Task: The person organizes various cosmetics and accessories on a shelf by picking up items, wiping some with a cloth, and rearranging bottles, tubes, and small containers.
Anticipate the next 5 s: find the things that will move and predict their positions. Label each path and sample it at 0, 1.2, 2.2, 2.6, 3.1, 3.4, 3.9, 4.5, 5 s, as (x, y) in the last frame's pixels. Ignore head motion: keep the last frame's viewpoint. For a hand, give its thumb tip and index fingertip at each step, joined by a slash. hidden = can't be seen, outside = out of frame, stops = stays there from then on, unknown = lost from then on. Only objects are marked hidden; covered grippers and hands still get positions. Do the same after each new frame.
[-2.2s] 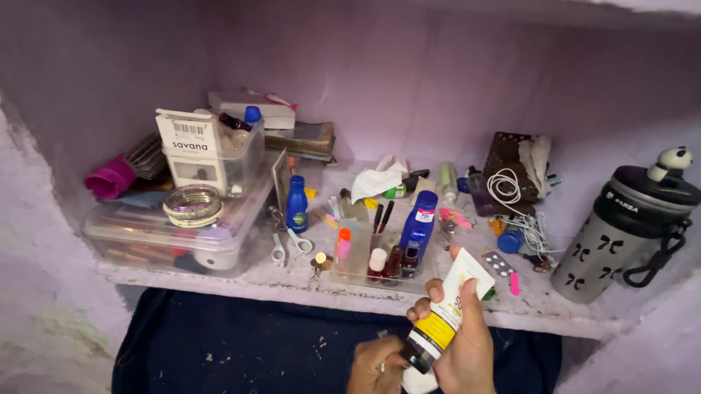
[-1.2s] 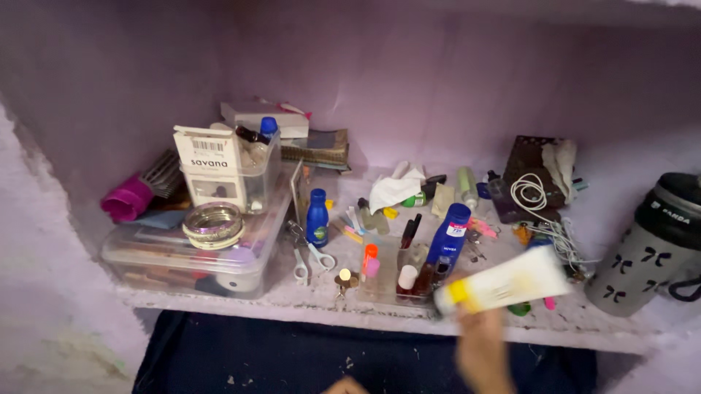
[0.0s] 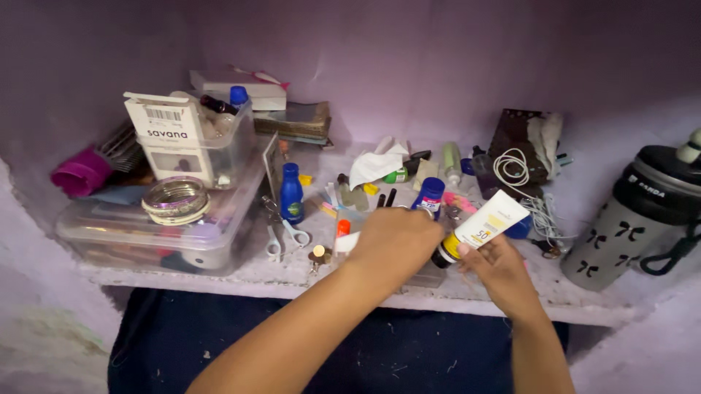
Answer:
white and yellow sunscreen tube: (480, 229) (444, 240) (438, 240) stops
white wiping cloth: (346, 243) (325, 218) (277, 221) (281, 226) (287, 220) (294, 225) (306, 234) (320, 245) (315, 240)
left hand: (426, 240)/(430, 235) (420, 210)/(418, 195) (372, 218)/(374, 202) (362, 222)/(368, 212) (367, 217)/(372, 203) (364, 217)/(369, 201) (396, 212)/(386, 201) (383, 224)/(384, 224) (382, 225)/(381, 226)
right hand: (463, 247)/(463, 235) (436, 260)/(440, 237) (460, 254)/(467, 228) (462, 260)/(468, 233) (460, 264)/(465, 238) (464, 266)/(467, 241) (464, 272)/(467, 245) stops

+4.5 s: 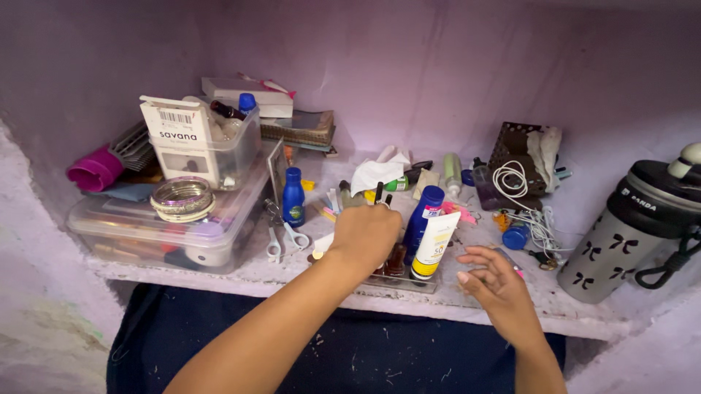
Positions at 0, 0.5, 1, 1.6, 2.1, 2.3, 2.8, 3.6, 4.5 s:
white wiping cloth: (322, 246) (317, 241) (321, 254) (305, 263) (306, 270) (308, 271) (308, 270) (372, 331) (304, 347)
clear cosmetics organizer: (383, 264) (383, 264) (385, 259) (352, 253) stops
metal safety pins: hidden hidden hidden hidden (454, 236) (454, 236) (452, 237) (384, 309) (333, 219)
left hand: (384, 228)/(384, 228) (382, 229)/(381, 230) (327, 238)/(328, 223) (300, 249)/(295, 233) (296, 251)/(291, 248) (298, 251)/(292, 248) (296, 250)/(289, 247) (360, 321)/(351, 302) (278, 315)/(294, 327)
right hand: (463, 279)/(467, 253) (463, 280)/(466, 254) (429, 291)/(437, 265) (451, 254)/(452, 228) (455, 217)/(456, 208) (474, 198)/(473, 189) (459, 238)/(452, 226) (398, 304)/(397, 295) (336, 222)/(330, 217)

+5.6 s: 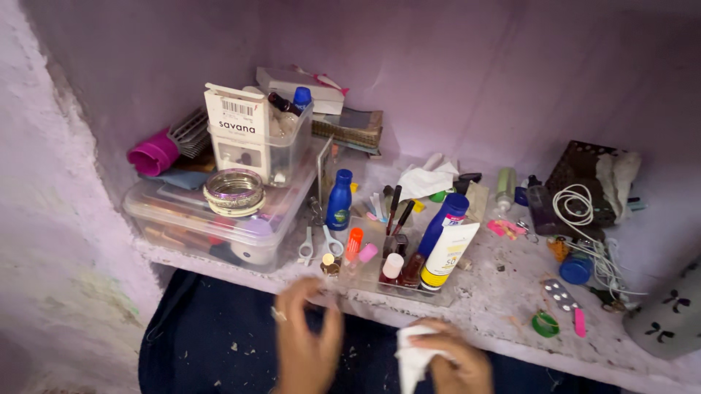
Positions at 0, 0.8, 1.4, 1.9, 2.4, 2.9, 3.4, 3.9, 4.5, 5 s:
white wiping cloth: (416, 355) (506, 291) (503, 292) (503, 291) (502, 292) (541, 303) (533, 356) stops
bunch of metal earrings: (330, 265) (331, 260) (335, 242) (371, 252) (382, 253) (380, 256) (375, 252) (383, 257) (387, 256) (366, 242)
left hand: (335, 309)/(320, 286) (331, 257)/(334, 250) (332, 233)/(336, 223) (367, 245)/(368, 233) (378, 250)/(381, 238) (374, 249)/(377, 236) (370, 247)/(373, 236) (378, 254)/(381, 243) (377, 252)/(382, 240) (360, 237)/(363, 228)
right hand: (435, 357)/(417, 346) (516, 284)/(516, 268) (514, 288)/(511, 271) (512, 288)/(509, 271) (508, 288)/(504, 270) (454, 297)/(467, 280) (465, 286)/(467, 279) (553, 233)/(522, 231) (389, 283)/(407, 256) (439, 270)/(442, 264)

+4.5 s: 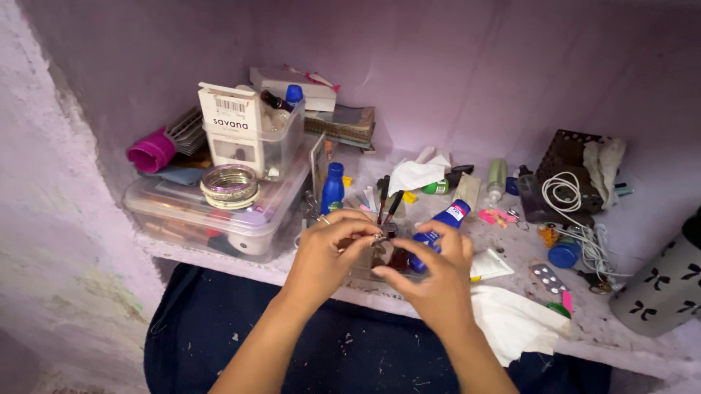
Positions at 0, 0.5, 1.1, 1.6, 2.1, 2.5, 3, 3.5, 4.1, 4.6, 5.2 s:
bunch of metal earrings: (380, 244) (360, 231) (346, 213) (355, 223) (384, 229) (385, 225) (381, 237) (358, 235) (341, 241) (339, 243) (359, 234)
left hand: (370, 240)/(375, 228) (354, 226)/(357, 217) (331, 207)/(334, 197) (349, 217)/(353, 206) (376, 228)/(379, 217) (374, 222)/(376, 213) (364, 238)/(366, 228) (352, 235)/(355, 228) (335, 240)/(338, 232) (333, 243)/(336, 235) (353, 233)/(354, 225)
right hand: (383, 271)/(400, 244) (431, 258)/(434, 251) (580, 201)/(586, 206) (487, 199)/(491, 175) (393, 244)/(382, 221) (394, 228)/(385, 215) (396, 234)/(390, 226) (400, 230)/(397, 223) (378, 247)/(372, 240) (369, 249)/(370, 239) (369, 259)/(364, 242)

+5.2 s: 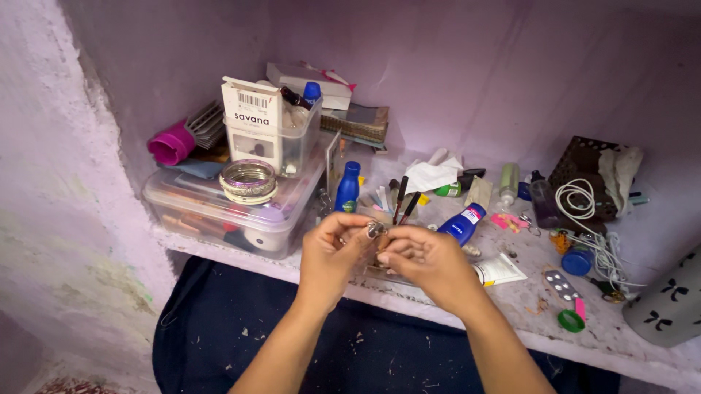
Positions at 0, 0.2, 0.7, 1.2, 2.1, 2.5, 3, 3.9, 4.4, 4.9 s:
blue Nivea lotion bottle: (460, 225) (460, 225) (460, 225) (460, 225) (460, 225) (460, 225) (460, 225) (442, 226) (445, 221) (443, 219)
bunch of metal earrings: (375, 232) (376, 232) (380, 239) (469, 263) (381, 248) hidden hidden hidden hidden hidden
left hand: (370, 231)/(370, 223) (369, 234)/(368, 226) (374, 239)/(379, 227) (376, 262)/(380, 247) (362, 253)/(366, 230) (351, 262)/(355, 243) (385, 289)/(373, 262) (369, 288)/(352, 246) (367, 287)/(345, 243) (370, 285)/(339, 231)
right hand: (384, 258)/(380, 240) (401, 244)/(394, 235) (404, 243)/(397, 235) (477, 260)/(471, 251) (384, 252)/(386, 239) (390, 248)/(394, 239) (476, 276)/(478, 265) (428, 221)/(442, 195) (434, 233)/(442, 195) (484, 298)/(470, 262)

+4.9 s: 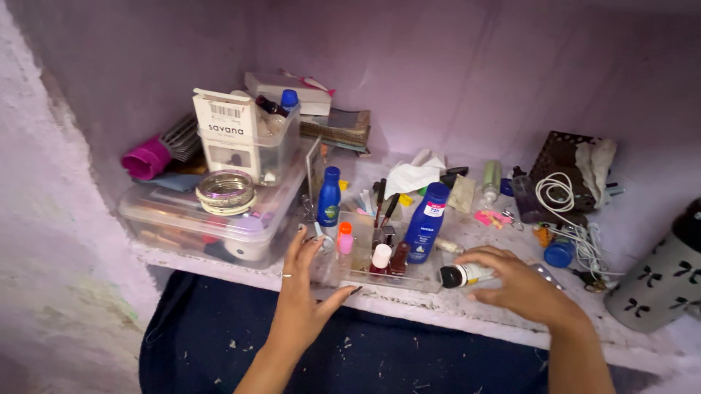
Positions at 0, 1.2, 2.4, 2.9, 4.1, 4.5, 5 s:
white and yellow sunscreen tube: (471, 273) (444, 245) (432, 244) stops
crumpled white tissue: (414, 175) (414, 175) (414, 175) (408, 171) (393, 147) (369, 164) (441, 181)
left hand: (353, 289)/(318, 237) (360, 288)/(321, 221) (365, 288)/(334, 199) (366, 287)/(336, 198) (365, 287)/(340, 201) (366, 287)/(342, 205) (364, 286)/(339, 198)
right hand: (468, 296)/(453, 261) (449, 275)/(417, 263) (426, 216)/(415, 179) (407, 196)/(397, 177) (412, 139)/(411, 121) (373, 181)/(370, 168) (458, 213)/(462, 210)

